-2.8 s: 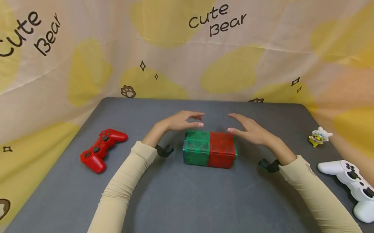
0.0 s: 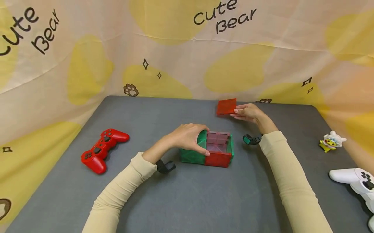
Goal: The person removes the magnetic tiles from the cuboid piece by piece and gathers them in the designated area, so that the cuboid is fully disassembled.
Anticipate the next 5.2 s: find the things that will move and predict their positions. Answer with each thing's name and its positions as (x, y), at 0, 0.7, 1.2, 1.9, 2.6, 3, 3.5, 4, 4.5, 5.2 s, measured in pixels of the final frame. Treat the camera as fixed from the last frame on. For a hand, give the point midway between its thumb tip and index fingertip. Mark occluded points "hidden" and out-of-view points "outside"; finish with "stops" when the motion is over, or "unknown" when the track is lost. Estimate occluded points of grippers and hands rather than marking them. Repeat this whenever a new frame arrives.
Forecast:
green magnetic tile: (232, 147) (232, 147) (232, 147) (239, 151) (240, 158) (244, 152) (259, 111) (254, 110) (250, 109) (251, 112)
right hand: (233, 108) (234, 112) (235, 113) (231, 146) (240, 155) (253, 147) (266, 115) (261, 110) (258, 112) (247, 119)

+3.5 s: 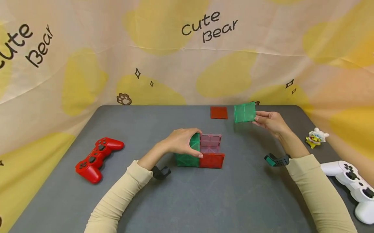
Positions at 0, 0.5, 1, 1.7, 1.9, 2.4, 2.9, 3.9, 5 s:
red magnetic tile: (212, 161) (212, 161) (212, 161) (212, 161) (212, 161) (211, 160) (211, 160) (259, 107) (263, 114)
right hand: (254, 116) (250, 112) (247, 115) (236, 121) (229, 134) (217, 159) (215, 163) (268, 104) (272, 112)

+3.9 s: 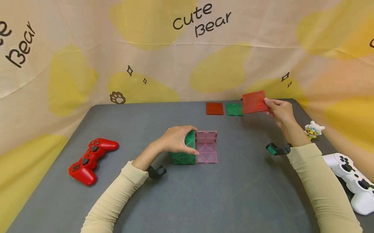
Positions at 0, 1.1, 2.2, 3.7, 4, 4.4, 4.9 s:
red magnetic tile: (255, 102) (259, 108) stops
pink magnetic tile: (206, 137) (206, 137) (206, 137) (207, 134) (210, 128) (220, 121) (214, 126)
right hand: (263, 99) (268, 106) (222, 116) (211, 137) (215, 130) (225, 124) (219, 126)

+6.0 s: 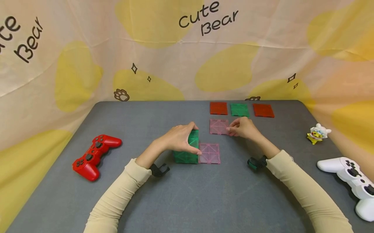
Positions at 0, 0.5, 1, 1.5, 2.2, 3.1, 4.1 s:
pink magnetic tile: (209, 153) (209, 153) (209, 154) (209, 151) (241, 125) (243, 126) (244, 129)
left hand: (197, 141) (197, 141) (197, 142) (197, 141) (197, 141) (197, 141) (179, 140)
right hand: (226, 130) (211, 155) (211, 151) (213, 147) (250, 124) (251, 127) (196, 141)

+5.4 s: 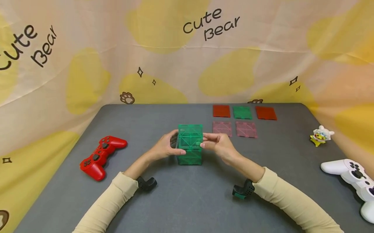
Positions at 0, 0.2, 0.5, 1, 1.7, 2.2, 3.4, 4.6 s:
green magnetic tile: (191, 137) (201, 124) (234, 117) (270, 122) (271, 129) stops
green magnetic tile: (190, 157) (190, 157) (190, 157) (190, 157) (190, 157) (190, 157) (189, 156) (226, 144)
right hand: (200, 139) (211, 130) (242, 121) (279, 125) (281, 132) (268, 125) (192, 157) (233, 144)

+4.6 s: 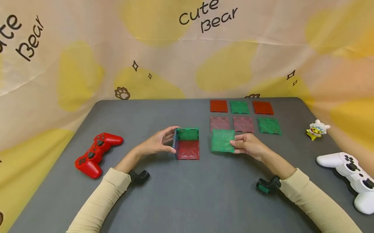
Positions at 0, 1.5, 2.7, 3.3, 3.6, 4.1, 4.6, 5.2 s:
green magnetic tile: (188, 134) (188, 134) (193, 127) (216, 123) (242, 130) (253, 146) (251, 147) (250, 147)
left hand: (176, 139) (177, 138) (176, 140) (178, 141) (179, 140) (178, 140) (175, 140) (167, 141)
right hand: (230, 141) (210, 133) (196, 128) (225, 123) (252, 130) (261, 147) (259, 150) (198, 149)

